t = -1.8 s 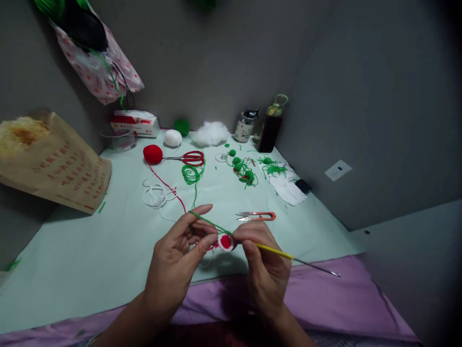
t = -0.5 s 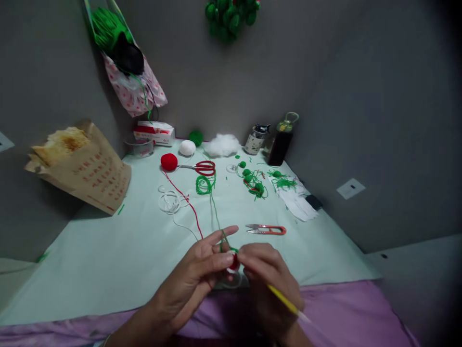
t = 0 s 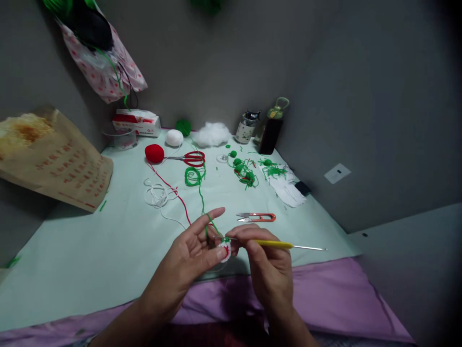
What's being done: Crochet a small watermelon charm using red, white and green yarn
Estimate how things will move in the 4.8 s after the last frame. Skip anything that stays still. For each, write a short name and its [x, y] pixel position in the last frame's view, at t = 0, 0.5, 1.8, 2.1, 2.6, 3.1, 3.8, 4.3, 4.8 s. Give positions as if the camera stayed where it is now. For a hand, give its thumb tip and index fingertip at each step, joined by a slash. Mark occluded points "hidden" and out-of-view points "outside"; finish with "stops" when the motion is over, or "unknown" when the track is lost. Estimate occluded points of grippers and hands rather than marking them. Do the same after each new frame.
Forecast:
yellow-handled crochet hook: [276, 244] [283, 247] [298, 263] [290, 288] [285, 248] [301, 269] [299, 282] [282, 287] [266, 271]
small red, white and green crochet piece: [225, 251] [214, 240] [223, 244] [224, 242] [226, 250] [225, 251] [226, 245] [223, 243] [223, 234]
left hand: [229, 244]/[222, 209] [227, 235]/[227, 214] [226, 238]/[227, 218] [231, 240]/[225, 216] [224, 224]/[241, 218] [216, 230]/[231, 216] [219, 236]/[219, 215] [220, 233]/[218, 217] [224, 232]/[217, 212]
right hand: [247, 240]/[237, 239] [251, 242]/[240, 238] [255, 254]/[241, 251] [250, 261]/[236, 253] [254, 245]/[245, 247] [255, 256]/[242, 255] [251, 256]/[239, 250] [243, 255]/[231, 248] [235, 242]/[224, 235]

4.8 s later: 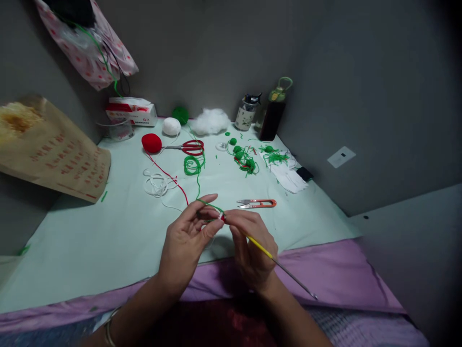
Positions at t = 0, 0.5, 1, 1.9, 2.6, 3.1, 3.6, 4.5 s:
yellow-handled crochet hook: [264, 252] [270, 255] [270, 249] [271, 213] [273, 266] [292, 254] [302, 244] [294, 275]
small red, white and green crochet piece: [222, 219] [224, 231] [225, 227] [226, 231] [223, 226] [223, 230] [226, 234] [227, 228]
left hand: [222, 217]/[216, 198] [228, 222]/[227, 204] [232, 223]/[226, 198] [228, 224]/[230, 207] [225, 224]/[227, 212] [222, 205]/[234, 204] [218, 209]/[233, 203] [226, 214]/[225, 208]
right hand: [234, 226]/[222, 219] [240, 236]/[229, 227] [238, 231]/[229, 222] [258, 214]/[246, 218] [240, 240]/[229, 231] [254, 239]/[236, 234] [258, 237]/[244, 235] [254, 245]/[238, 237]

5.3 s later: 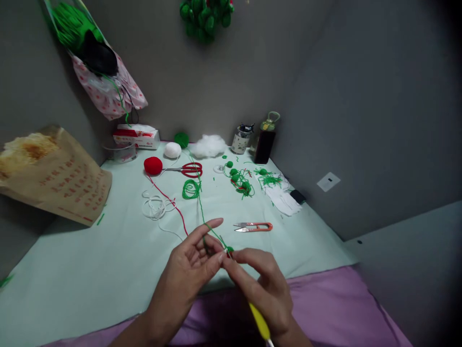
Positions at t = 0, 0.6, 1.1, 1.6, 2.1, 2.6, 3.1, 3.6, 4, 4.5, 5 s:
yellow-handled crochet hook: [260, 320] [281, 253] [262, 291] [271, 248] [285, 251] [283, 301] [280, 314] [277, 337] [285, 325] [283, 321] [281, 321]
small red, white and green crochet piece: [227, 254] [221, 259] [224, 262] [227, 257] [223, 259] [226, 256] [221, 262] [217, 271] [223, 262] [221, 262] [225, 256]
left hand: [229, 248]/[224, 222] [224, 251]/[224, 227] [229, 246]/[229, 226] [230, 251]/[230, 228] [225, 248]/[227, 232] [228, 251]/[227, 231] [218, 233]/[229, 225] [221, 237]/[234, 226] [220, 235]/[232, 224] [218, 242]/[231, 228] [224, 246]/[223, 224]
right hand: [235, 275]/[223, 261] [259, 249]/[249, 252] [237, 261]/[229, 250] [248, 244]/[240, 245] [260, 251]/[247, 253] [244, 272]/[231, 264] [241, 277]/[228, 268] [235, 289]/[221, 280] [245, 285]/[233, 274] [240, 286]/[228, 275] [242, 278]/[228, 269]

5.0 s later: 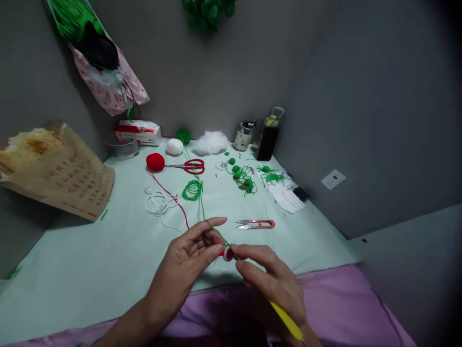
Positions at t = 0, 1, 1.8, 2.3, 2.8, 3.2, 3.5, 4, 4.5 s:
yellow-handled crochet hook: [286, 319] [285, 253] [273, 267] [267, 249] [273, 240] [294, 271] [273, 311] [296, 274] [295, 299]
small red, white and green crochet piece: [228, 253] [227, 259] [229, 258] [227, 262] [228, 259] [227, 258] [228, 255] [232, 262] [230, 257]
left hand: [227, 242]/[226, 221] [228, 248]/[227, 222] [230, 247]/[227, 222] [232, 249]/[232, 229] [229, 250]/[229, 230] [228, 250]/[228, 232] [233, 249]/[227, 227] [229, 228]/[245, 231] [219, 248]/[230, 233]
right hand: [246, 275]/[232, 266] [257, 250]/[246, 254] [237, 254]/[227, 247] [249, 246]/[239, 248] [259, 241]/[248, 246] [258, 263]/[246, 260] [244, 273]/[232, 261] [258, 265]/[245, 263] [252, 271]/[240, 264]

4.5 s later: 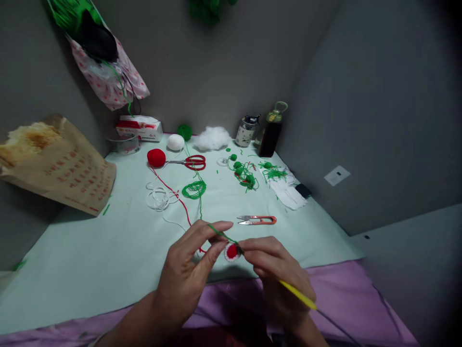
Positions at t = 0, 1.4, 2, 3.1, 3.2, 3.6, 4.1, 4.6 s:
yellow-handled crochet hook: [297, 294] [247, 296] [273, 240] [288, 300] [258, 308] [283, 251] [280, 239] [273, 233]
small red, white and green crochet piece: [232, 252] [226, 247] [229, 251] [229, 249] [230, 250] [232, 257] [220, 246] [232, 250]
loosely coiled green yarn strand: [193, 190] [194, 194] [194, 195] [194, 196] [195, 195] [196, 205] stops
left hand: [221, 243]/[232, 228] [233, 238]/[229, 215] [231, 242]/[229, 219] [233, 248]/[227, 221] [234, 248]/[228, 218] [232, 246]/[231, 219] [230, 237]/[232, 220] [233, 241]/[233, 222]
right hand: [254, 266]/[242, 259] [236, 256]/[226, 245] [250, 235]/[240, 237] [249, 267]/[234, 256] [238, 266]/[226, 255] [256, 245]/[244, 246] [258, 237]/[247, 237] [257, 232]/[247, 233]

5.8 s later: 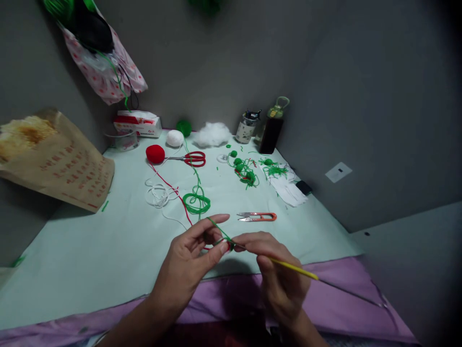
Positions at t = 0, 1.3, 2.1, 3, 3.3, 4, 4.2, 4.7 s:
yellow-handled crochet hook: [300, 271] [285, 242] [251, 207] [234, 259] [244, 239] [233, 231] [234, 237] [236, 243]
small red, white and green crochet piece: [230, 246] [219, 240] [223, 220] [218, 225] [217, 219] [211, 213] [213, 217] [215, 222]
orange thread snips: [258, 217] [258, 217] [258, 217] [258, 217] [258, 217] [253, 211] [244, 217] [232, 220]
loosely coiled green yarn strand: [196, 202] [199, 209] [202, 212] [196, 199] [207, 193] stops
left hand: [232, 242]/[229, 220] [229, 232]/[231, 215] [219, 213]/[217, 213] [226, 220]/[216, 225] [228, 209]/[217, 216] [217, 207]/[210, 211] [220, 210]/[210, 214] [221, 214]/[212, 217]
right hand: [256, 257]/[246, 251] [250, 235]/[241, 232] [231, 214]/[226, 209] [232, 222]/[219, 217] [241, 212]/[240, 220] [260, 218]/[251, 218] [249, 218]/[236, 226] [233, 219]/[222, 230]

